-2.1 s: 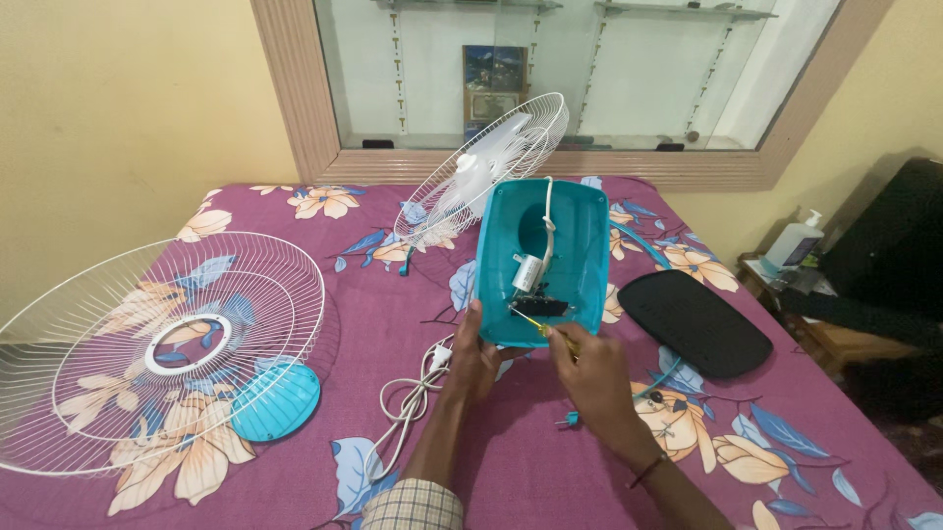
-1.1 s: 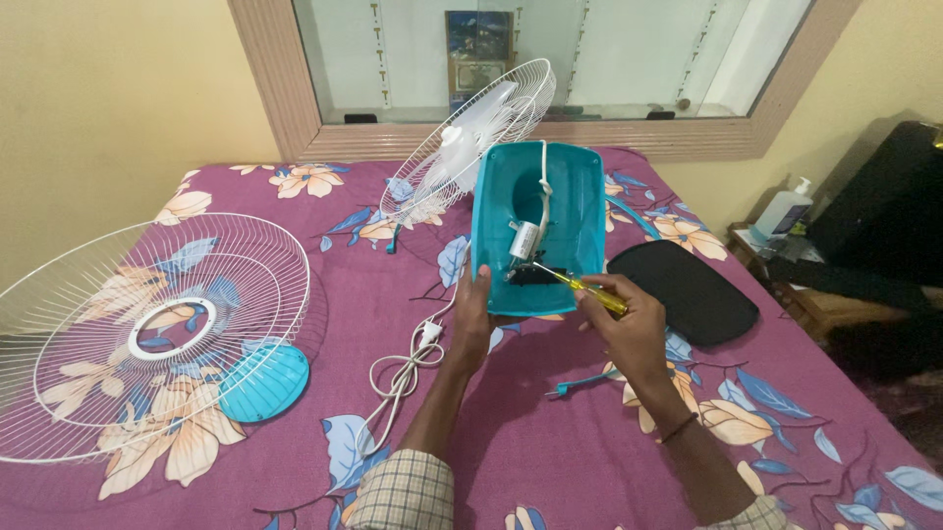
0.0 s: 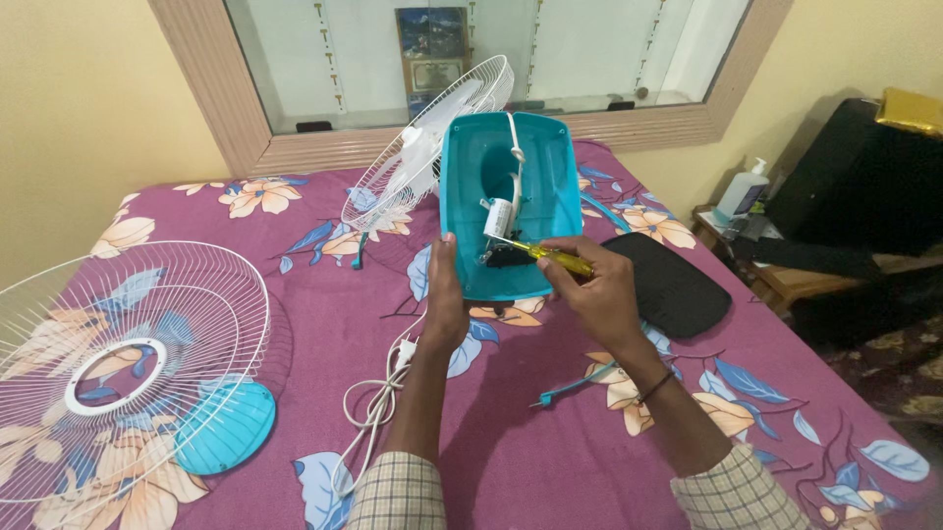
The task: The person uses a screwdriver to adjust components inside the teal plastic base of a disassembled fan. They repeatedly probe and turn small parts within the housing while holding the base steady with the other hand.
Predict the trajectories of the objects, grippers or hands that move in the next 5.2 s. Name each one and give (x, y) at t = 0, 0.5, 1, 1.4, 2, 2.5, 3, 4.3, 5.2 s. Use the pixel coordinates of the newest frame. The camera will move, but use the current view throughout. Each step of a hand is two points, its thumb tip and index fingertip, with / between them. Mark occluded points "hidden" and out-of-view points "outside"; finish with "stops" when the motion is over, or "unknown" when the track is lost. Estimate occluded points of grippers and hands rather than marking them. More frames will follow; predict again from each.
yellow-handled screwdriver: (545, 255) (545, 249) (535, 266) (531, 267) (530, 266) (535, 274) (543, 269) (531, 272) (525, 277)
left hand: (444, 236)/(458, 227) (437, 233)/(463, 223) (432, 233)/(457, 224) (432, 233)/(464, 226) (437, 229)/(468, 221) (441, 239)/(470, 229) (441, 236)/(469, 225) (445, 237)/(477, 233) (432, 237)/(460, 226)
right hand: (543, 263)/(542, 247) (542, 258)/(541, 242) (537, 273)/(534, 259) (532, 276)/(530, 259) (528, 270)/(529, 259) (538, 267)/(543, 272) (544, 275)/(544, 259) (530, 266)/(535, 270) (532, 292)/(528, 271)

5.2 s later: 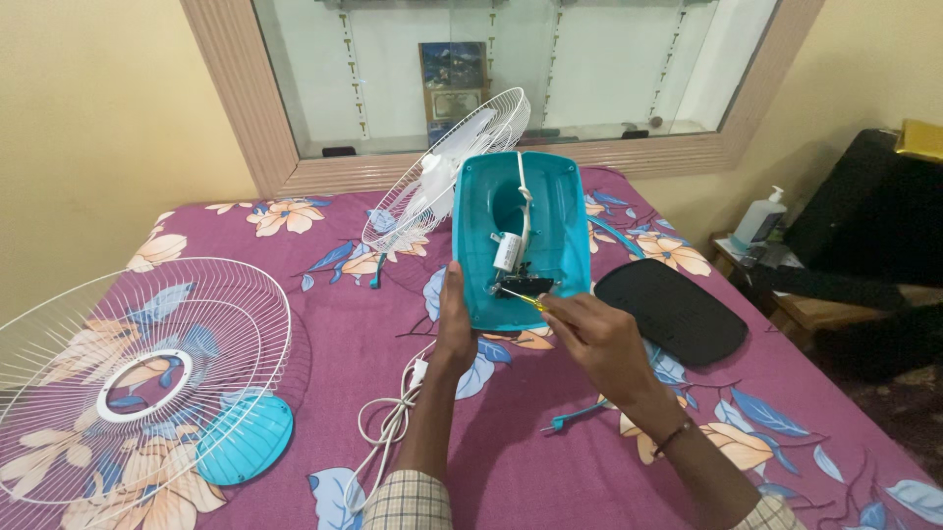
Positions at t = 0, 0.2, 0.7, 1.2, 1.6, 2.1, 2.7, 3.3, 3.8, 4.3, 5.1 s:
right hand: (548, 321)/(543, 301) (541, 320)/(537, 299) (538, 312)/(536, 295) (541, 298)/(543, 302) (555, 309)/(550, 294) (545, 321)/(538, 301) (546, 324)/(535, 299) (526, 320)/(526, 301) (540, 291)/(544, 310) (552, 314)/(547, 295) (551, 333)/(533, 303)

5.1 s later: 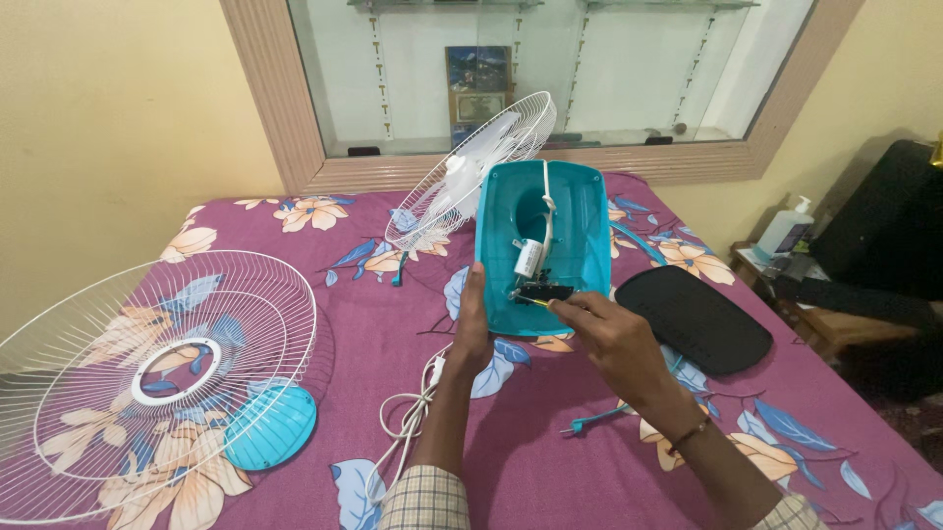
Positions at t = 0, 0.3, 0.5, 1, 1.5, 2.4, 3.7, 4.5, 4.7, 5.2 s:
right hand: (571, 335)/(553, 305) (571, 335)/(554, 303) (571, 332)/(552, 300) (551, 321)/(551, 303) (564, 314)/(562, 318) (585, 324)/(559, 302) (544, 322)/(551, 330) (569, 319)/(561, 301) (567, 338)/(554, 305) (568, 329)/(552, 303)

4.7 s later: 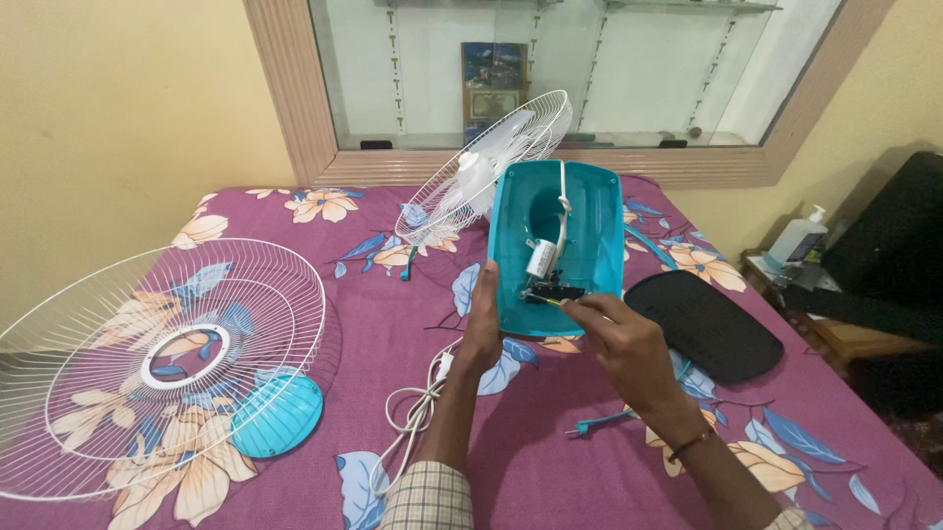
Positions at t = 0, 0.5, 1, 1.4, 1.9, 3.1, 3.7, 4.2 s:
right hand: (577, 338)/(565, 304) (578, 329)/(564, 302) (581, 306)/(559, 288) (562, 309)/(562, 296) (563, 305)/(568, 307) (591, 319)/(572, 295) (573, 310)/(575, 296) (559, 307)/(575, 321)

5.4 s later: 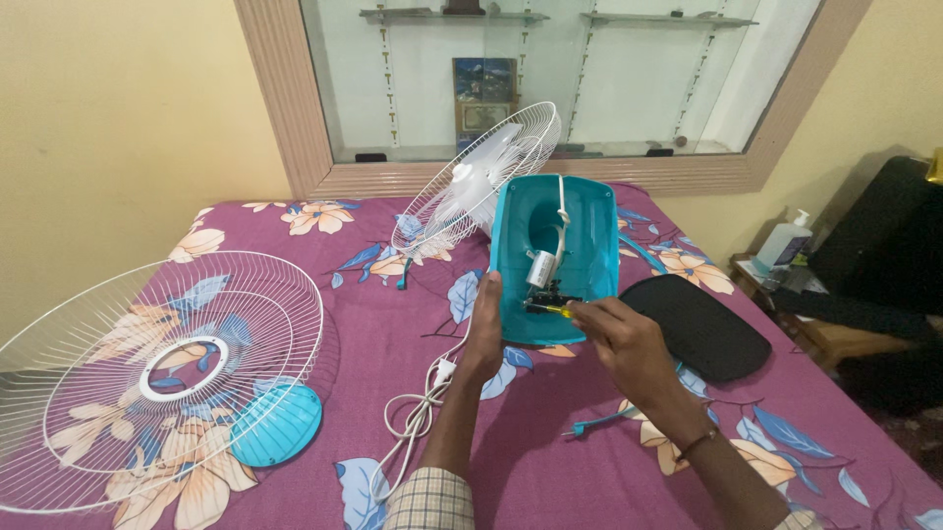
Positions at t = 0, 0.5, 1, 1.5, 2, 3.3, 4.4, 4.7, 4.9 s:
yellow-handled screwdriver: (566, 312) (556, 313) (546, 319) (575, 312) (570, 310) (559, 309) (579, 315) (562, 315) (560, 315)
right hand: (581, 326)/(568, 304) (559, 326)/(563, 309) (547, 324)/(559, 333) (580, 312)/(581, 305) (578, 324)/(577, 306) (565, 319)/(568, 305) (582, 319)/(585, 306) (570, 328)/(570, 313) (567, 327)/(567, 311)

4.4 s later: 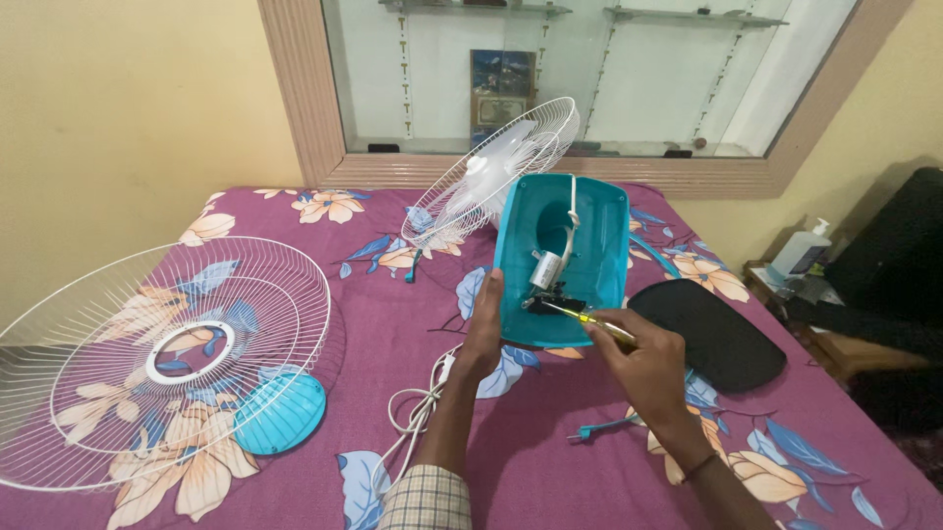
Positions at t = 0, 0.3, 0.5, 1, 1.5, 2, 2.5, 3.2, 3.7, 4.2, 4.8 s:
table fan with teal base: (561, 259) (559, 260) (560, 262) (560, 261) (560, 265) (562, 263) (561, 266) (552, 299) (546, 309) (535, 307) (532, 279)
yellow-handled screwdriver: (588, 321) (571, 321) (568, 320) (564, 316) (556, 317) (565, 329) (568, 334) (607, 324) (613, 341) (619, 334) (586, 334)
left hand: (492, 275)/(516, 268) (491, 273)/(511, 265) (491, 275)/(514, 268) (493, 278)/(515, 270) (495, 276)/(519, 273) (496, 278)/(520, 280) (497, 280)/(520, 279) (492, 291)/(502, 278) (483, 301)/(491, 321) (505, 338)/(498, 319) (467, 311)/(495, 324)
right hand: (590, 325)/(594, 312) (578, 334)/(579, 319) (575, 333)/(575, 317) (566, 331)/(570, 314) (560, 318)/(569, 322) (564, 322)/(575, 334) (569, 322)/(576, 334) (617, 334)/(612, 323) (619, 354)/(615, 340) (625, 346)/(615, 346) (590, 347)/(580, 338)

